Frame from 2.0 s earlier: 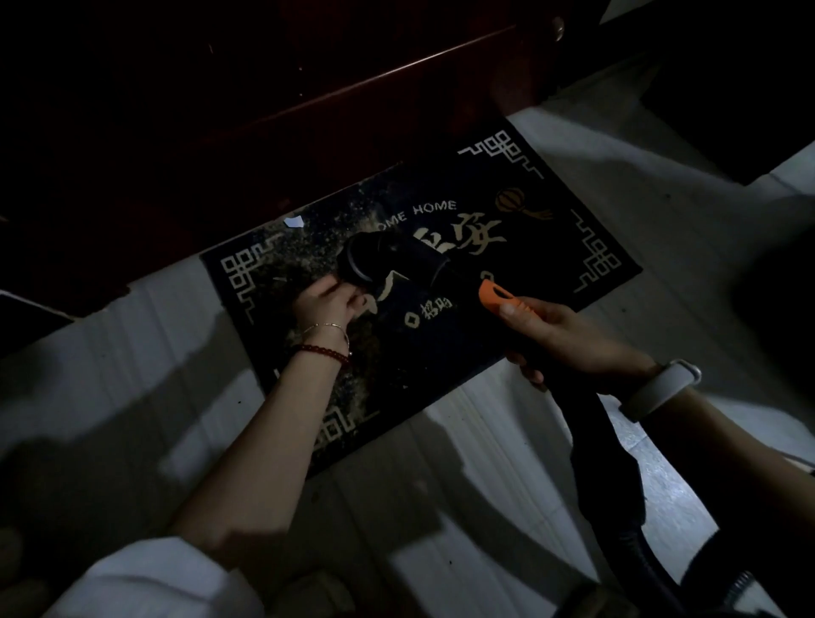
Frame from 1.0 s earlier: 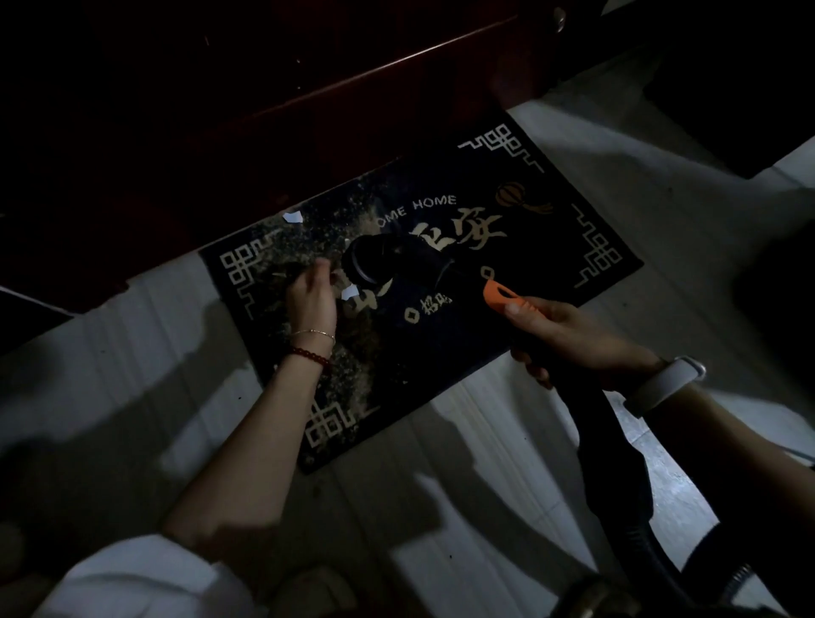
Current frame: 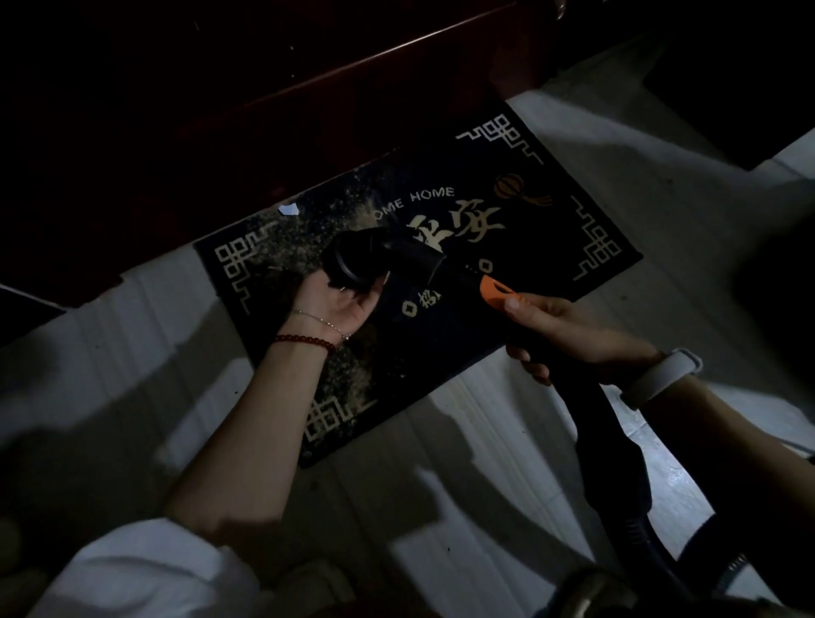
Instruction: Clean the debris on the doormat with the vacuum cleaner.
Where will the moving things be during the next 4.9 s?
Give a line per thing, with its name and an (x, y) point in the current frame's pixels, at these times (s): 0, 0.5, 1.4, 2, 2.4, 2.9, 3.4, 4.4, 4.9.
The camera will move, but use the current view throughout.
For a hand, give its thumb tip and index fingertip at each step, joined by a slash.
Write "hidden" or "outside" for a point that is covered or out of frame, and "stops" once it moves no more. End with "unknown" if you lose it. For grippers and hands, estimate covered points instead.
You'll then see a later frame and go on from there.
black vacuum hose and nozzle with orange-trimmed handle: (495, 293) (499, 286) (460, 197) (449, 188) (475, 169) (474, 173) (496, 166) (441, 193) (431, 235)
left hand: (348, 260)/(372, 258) (350, 276)/(351, 270) (368, 348)/(317, 287) (367, 348)/(320, 288) (368, 347)/(321, 288) (375, 352)/(328, 296) stops
right hand: (499, 294)/(486, 318) (490, 295)/(490, 292) (448, 202)/(463, 204) (434, 192)/(452, 199) (462, 171)/(478, 179) (460, 177)/(477, 183) (485, 167)/(504, 178) (427, 197)/(442, 202) (421, 239)/(436, 238)

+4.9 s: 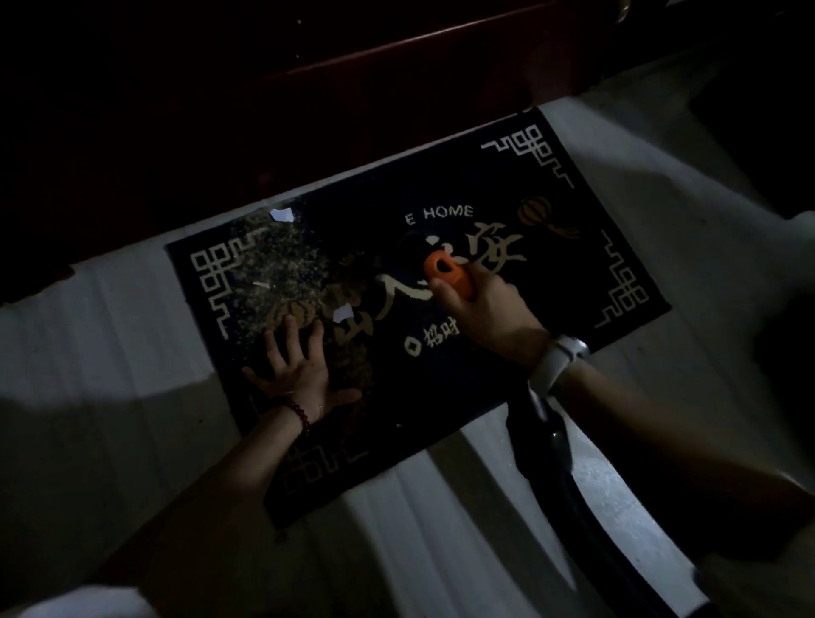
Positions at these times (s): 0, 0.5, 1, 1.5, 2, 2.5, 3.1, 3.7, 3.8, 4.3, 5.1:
black vacuum hose and nozzle with orange-trimmed handle: (446, 270) (435, 276) (422, 293) (479, 395) (477, 395) (484, 409) (480, 411) (481, 411) (485, 404) (477, 425) (455, 461)
left hand: (365, 389)/(315, 318) (361, 389)/(315, 318) (359, 389)/(315, 318) (355, 386)/(318, 318) (323, 313)/(319, 297) (278, 334)/(302, 321) (276, 327)/(299, 326) (297, 330)/(323, 333) (292, 338)/(307, 337) (342, 518)/(292, 420) (318, 460)/(298, 396)
right hand: (434, 277)/(450, 271) (422, 283)/(438, 276) (407, 299)/(426, 288) (466, 413)/(475, 376) (464, 415)/(466, 380) (473, 429)/(465, 399) (472, 429)/(463, 407) (472, 428)/(464, 401) (477, 418)/(470, 395) (467, 445)/(482, 404) (445, 479)/(456, 453)

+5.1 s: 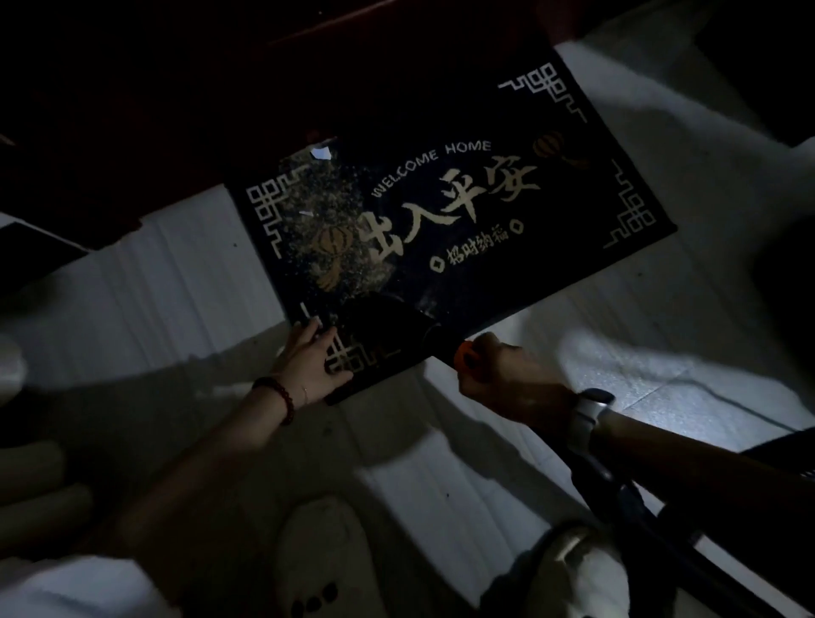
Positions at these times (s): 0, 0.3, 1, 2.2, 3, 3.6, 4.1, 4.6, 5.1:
black vacuum hose and nozzle with orange-trimmed handle: (466, 356) (458, 342) (517, 342) (464, 404) (416, 451) (426, 423) (467, 374) (424, 378) (403, 382)
left hand: (352, 368)/(333, 320) (351, 358)/(331, 318) (332, 388)/(323, 321) (336, 390)/(326, 321) (319, 365)/(325, 321) (309, 353)/(322, 324) (310, 353)/(323, 324) (310, 354)/(285, 282) (312, 357)/(287, 281)
right hand: (458, 367)/(468, 351) (447, 349)/(463, 333) (495, 347)/(506, 334) (445, 404)/(452, 383) (398, 446)/(408, 432) (402, 424)/(411, 402) (442, 373)/(456, 354) (407, 373)/(417, 367) (379, 384)/(392, 366)

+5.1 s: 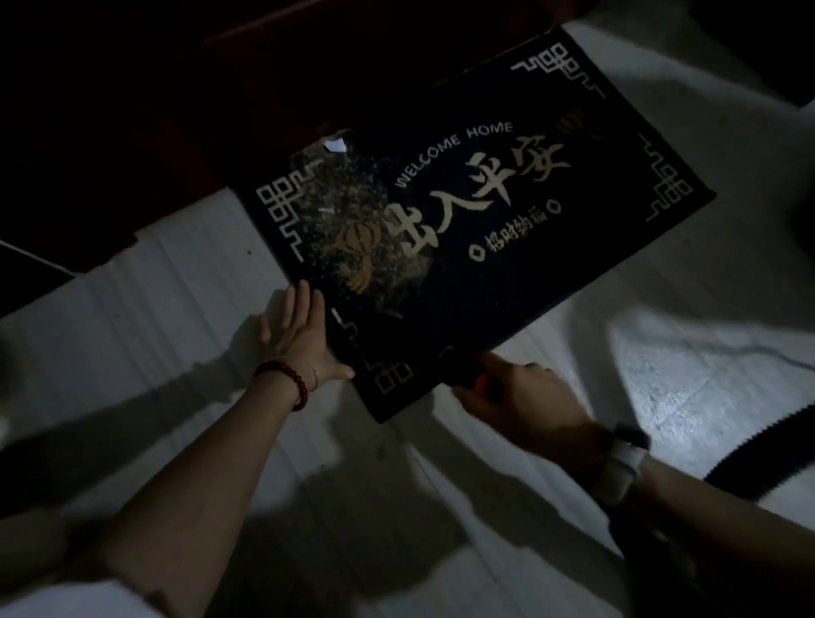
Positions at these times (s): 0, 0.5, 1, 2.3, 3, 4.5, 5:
black vacuum hose and nozzle with orange-trimmed handle: (479, 380) (518, 303) (520, 291) (500, 283) (469, 377) (392, 284) (484, 228)
right hand: (454, 385)/(460, 364) (489, 302)/(509, 308) (497, 283)/(515, 293) (491, 292)/(512, 259) (457, 397)/(463, 343) (380, 295)/(395, 263) (469, 235)/(490, 212)

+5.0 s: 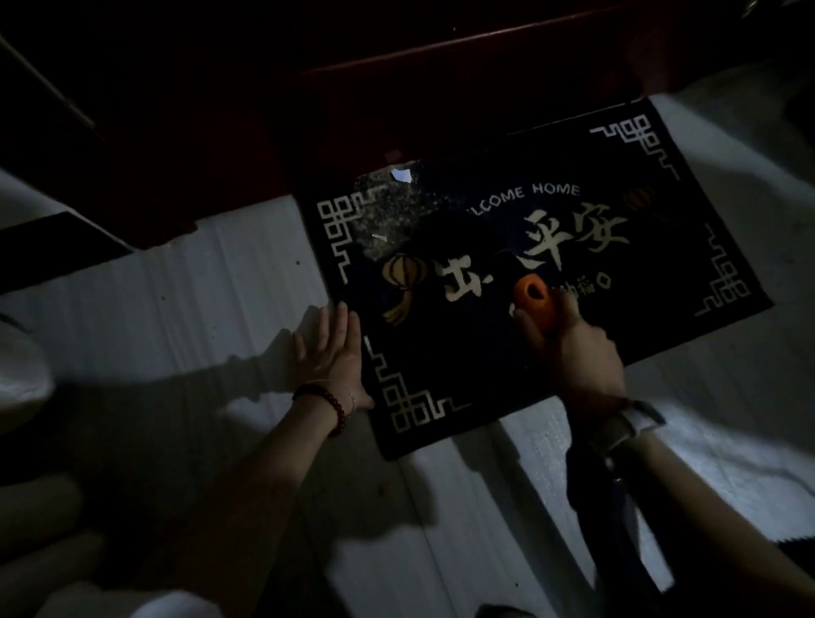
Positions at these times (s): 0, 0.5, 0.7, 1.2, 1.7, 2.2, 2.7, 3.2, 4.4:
black vacuum hose and nozzle with orange-trimmed handle: (535, 299) (512, 308) (467, 341) (524, 220) (542, 295) (558, 317) (538, 316) (515, 356) (457, 417)
left hand: (372, 399)/(350, 309) (372, 398)/(349, 308) (374, 398)/(350, 308) (374, 400)/(351, 308) (387, 379)/(350, 305) (390, 380)/(351, 305) (388, 380)/(350, 306) (391, 380)/(351, 306) (364, 376)/(349, 308)
right hand: (519, 305)/(544, 284) (493, 320)/(520, 290) (455, 355)/(473, 319) (507, 224)/(530, 217) (527, 302)/(546, 287) (541, 325)/(560, 313) (524, 323)/(545, 306) (501, 369)/(521, 335) (439, 412)/(447, 357)

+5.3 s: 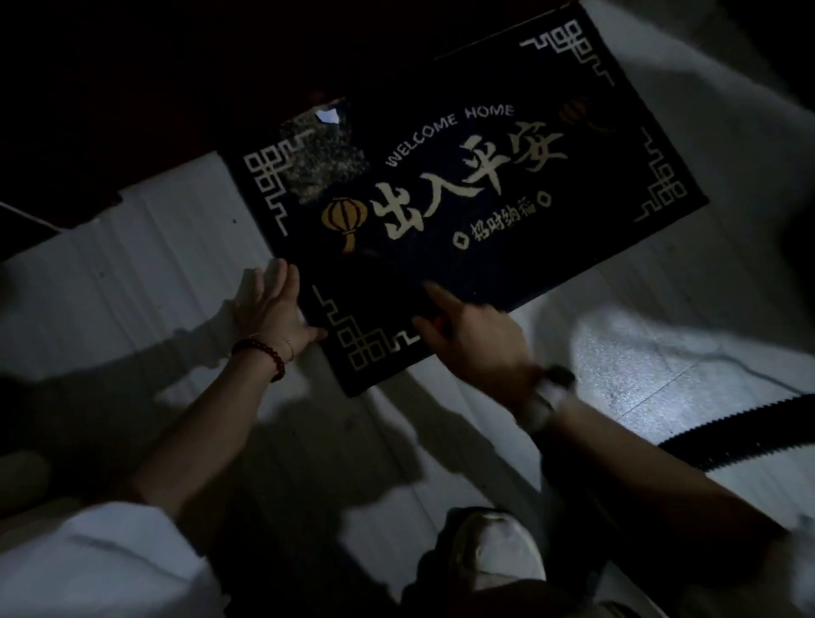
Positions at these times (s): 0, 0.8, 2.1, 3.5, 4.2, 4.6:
black vacuum hose and nozzle with orange-trimmed handle: (433, 320) (466, 318) (555, 366) (500, 305) (425, 295) (435, 214)
left hand: (324, 325)/(289, 260) (322, 327)/(291, 263) (343, 320)/(291, 265) (339, 318)/(295, 269) stops
right hand: (417, 307)/(421, 263) (451, 309)/(458, 269) (535, 364)/(542, 320) (480, 298)/(487, 260) (427, 323)/(448, 288) (432, 238)/(457, 229)

